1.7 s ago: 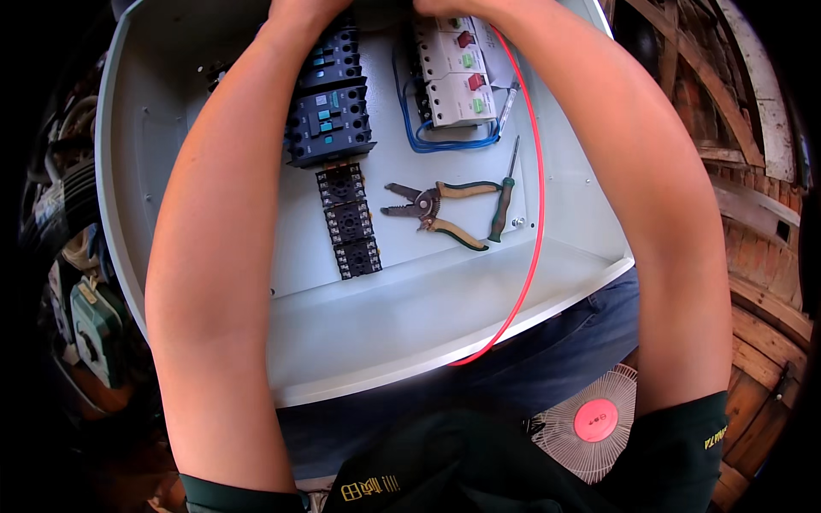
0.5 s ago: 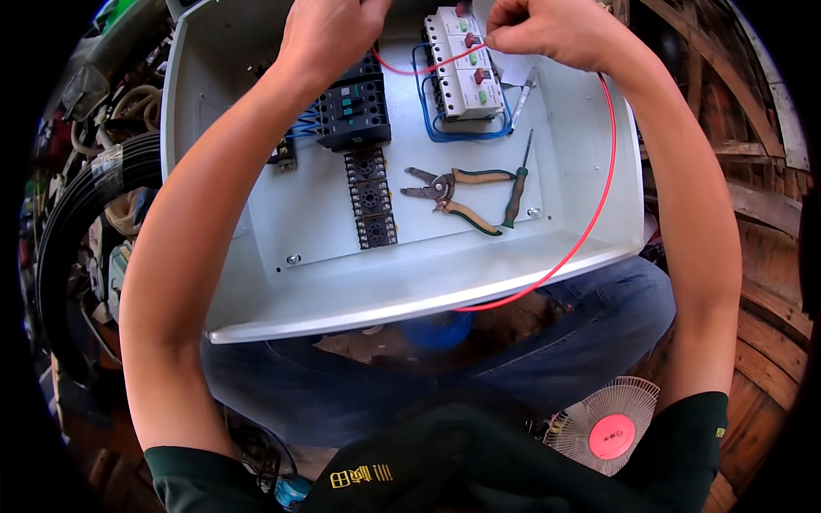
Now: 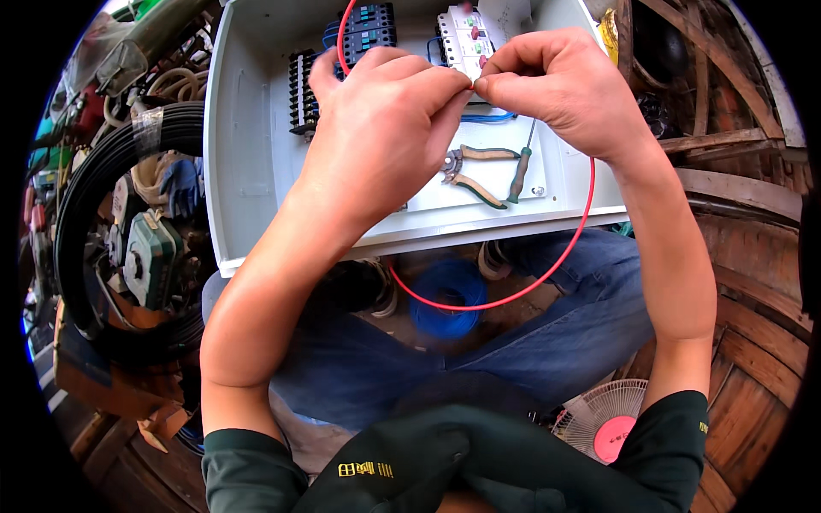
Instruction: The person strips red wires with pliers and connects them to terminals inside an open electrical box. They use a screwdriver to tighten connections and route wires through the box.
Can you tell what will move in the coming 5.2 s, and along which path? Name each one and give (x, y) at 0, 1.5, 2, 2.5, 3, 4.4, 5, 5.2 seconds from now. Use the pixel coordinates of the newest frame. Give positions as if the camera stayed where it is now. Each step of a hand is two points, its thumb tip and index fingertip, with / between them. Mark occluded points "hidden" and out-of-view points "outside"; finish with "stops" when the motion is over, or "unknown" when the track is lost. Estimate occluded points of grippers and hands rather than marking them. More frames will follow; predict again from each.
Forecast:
wire stripper pliers with tan and green handles: (464, 168) (540, 165) (552, 190) (578, 198) (581, 197) (670, 261) (530, 331) (523, 331)
red wire: (343, 38) (422, 6) (468, 24) (466, 12) (525, 37) (575, 15) outside (420, 9)
long red wire length: (513, 298) (428, 278) (443, 274) (529, 262) (527, 263) (550, 306) hidden hidden
left hand: (451, 100)/(453, 86) (480, 144)/(486, 140) (516, 186)/(519, 172) (501, 159)/(515, 148) (520, 192)/(529, 178) (574, 213)/(533, 182) (431, 69)/(445, 52) (411, 70)/(425, 50)
right hand: (481, 83)/(482, 86) (543, 206)/(555, 136) (548, 228)/(568, 171) (567, 225)/(597, 169) (569, 225)/(602, 171) (614, 255)/(650, 222) (550, 340)/(513, 303) (544, 342)/(501, 303)

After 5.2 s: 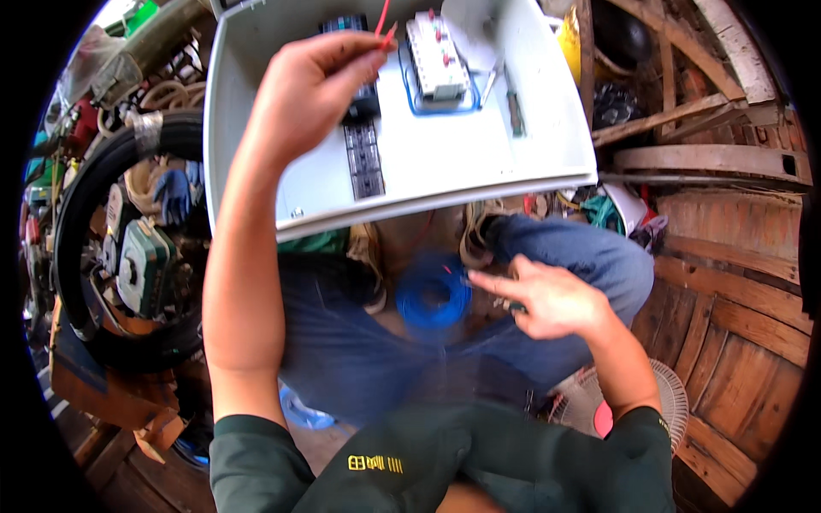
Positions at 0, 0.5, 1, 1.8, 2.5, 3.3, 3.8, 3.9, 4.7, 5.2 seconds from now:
wire stripper pliers with tan and green handles: (503, 300) (481, 141) (438, 159) stops
green-handled screwdriver: (513, 103) (513, 103) (512, 106) (510, 112) outside outside outside outside (450, 2) outside
red wire: (384, 15) (365, 13) outside outside outside outside outside outside outside outside
left hand: (378, 64)/(390, 48) (365, 69)/(362, 62) (394, 57)/(395, 51) (392, 42)/(400, 41) (399, 40)/(413, 32) (396, 37)/(410, 32) (395, 41)/(406, 34) (395, 39)/(406, 31) (398, 35)/(414, 30) (388, 36)/(407, 29)
right hand: (526, 312)/(479, 277) (507, 181)/(472, 129) (503, 136)/(505, 130) (517, 133)/(524, 140) outside outside outside outside outside outside

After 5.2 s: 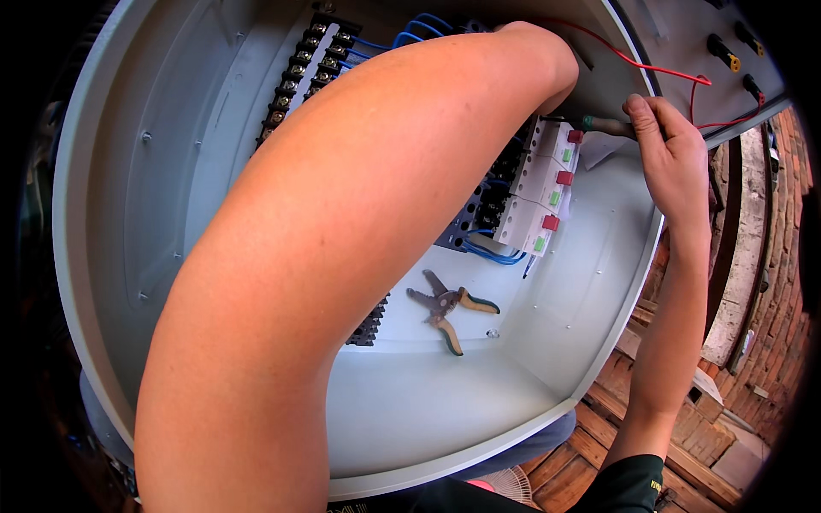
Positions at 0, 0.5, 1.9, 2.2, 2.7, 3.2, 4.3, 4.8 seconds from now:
right hand: (627, 116)/(634, 99) (623, 111)/(633, 90) (631, 100)/(631, 101) (631, 109)/(635, 86) (630, 104)/(629, 104) (630, 104)/(632, 97) (620, 101)/(622, 117) (613, 129)/(612, 125)

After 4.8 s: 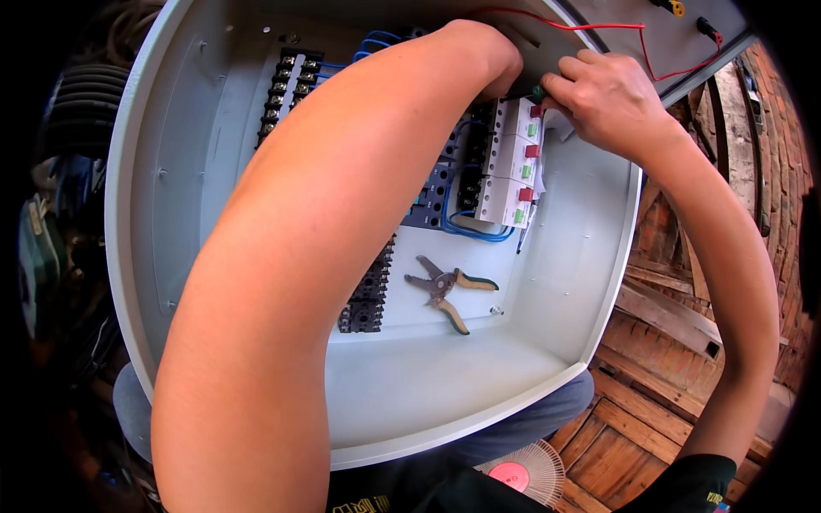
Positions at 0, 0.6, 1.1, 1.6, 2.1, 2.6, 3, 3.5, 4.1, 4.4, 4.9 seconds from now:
green-handled screwdriver: (540, 94) (548, 93) (548, 277) (527, 296) stops
red wire: (564, 27) (545, 25) (537, 18) (508, 3) outside (542, 4) outside (547, 6) (531, 22) stops
left hand: (473, 89)/(481, 90) (477, 87)/(482, 86) (465, 38)/(444, 27) (441, 24)/(403, 11) (459, 31)/(426, 20) (459, 41)/(425, 29) (473, 42)/(430, 29) (477, 53)/(441, 37) (480, 49)/(444, 29) stops
right hand: (569, 96)/(567, 92) (566, 95)/(577, 91) (553, 298)/(554, 294) (530, 193)/(527, 188) (463, 102)/(449, 96) (452, 102)/(443, 104) (471, 95)/(470, 95) outside outside (501, 93)/(503, 96) (441, 91)/(428, 102)

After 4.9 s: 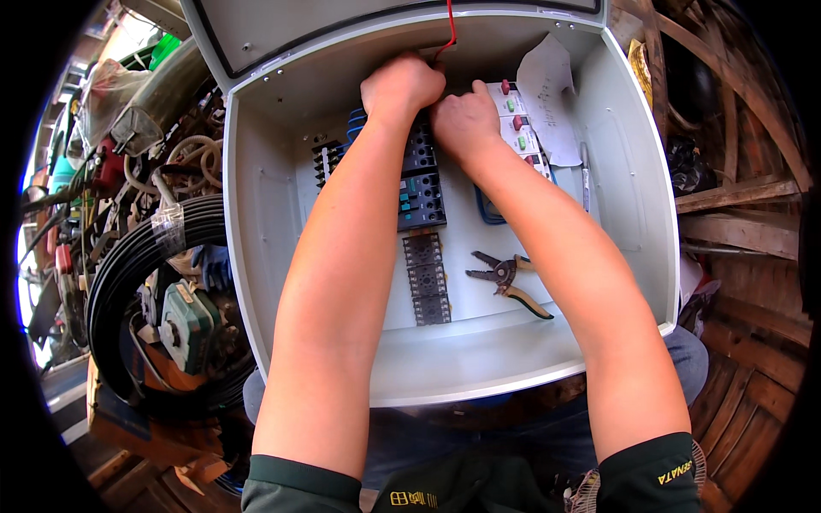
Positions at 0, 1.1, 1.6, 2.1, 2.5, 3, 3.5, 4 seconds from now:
red wire: (452, 26) (441, 24) (438, 18) outside stops
left hand: (443, 67)/(418, 66) (440, 61)/(419, 65) (445, 87)/(412, 84) (328, 279)/(322, 233) (445, 294)/(431, 255) (482, 331)/(478, 301) (480, 332)/(471, 307) (480, 338)/(469, 313)
right hand: (444, 116)/(446, 128) (444, 122)/(446, 132) (659, 285)/(662, 263) (625, 300)/(625, 271) (577, 368)/(586, 331) (569, 385)/(583, 350) (571, 390)/(580, 349) (572, 396)/(578, 348)

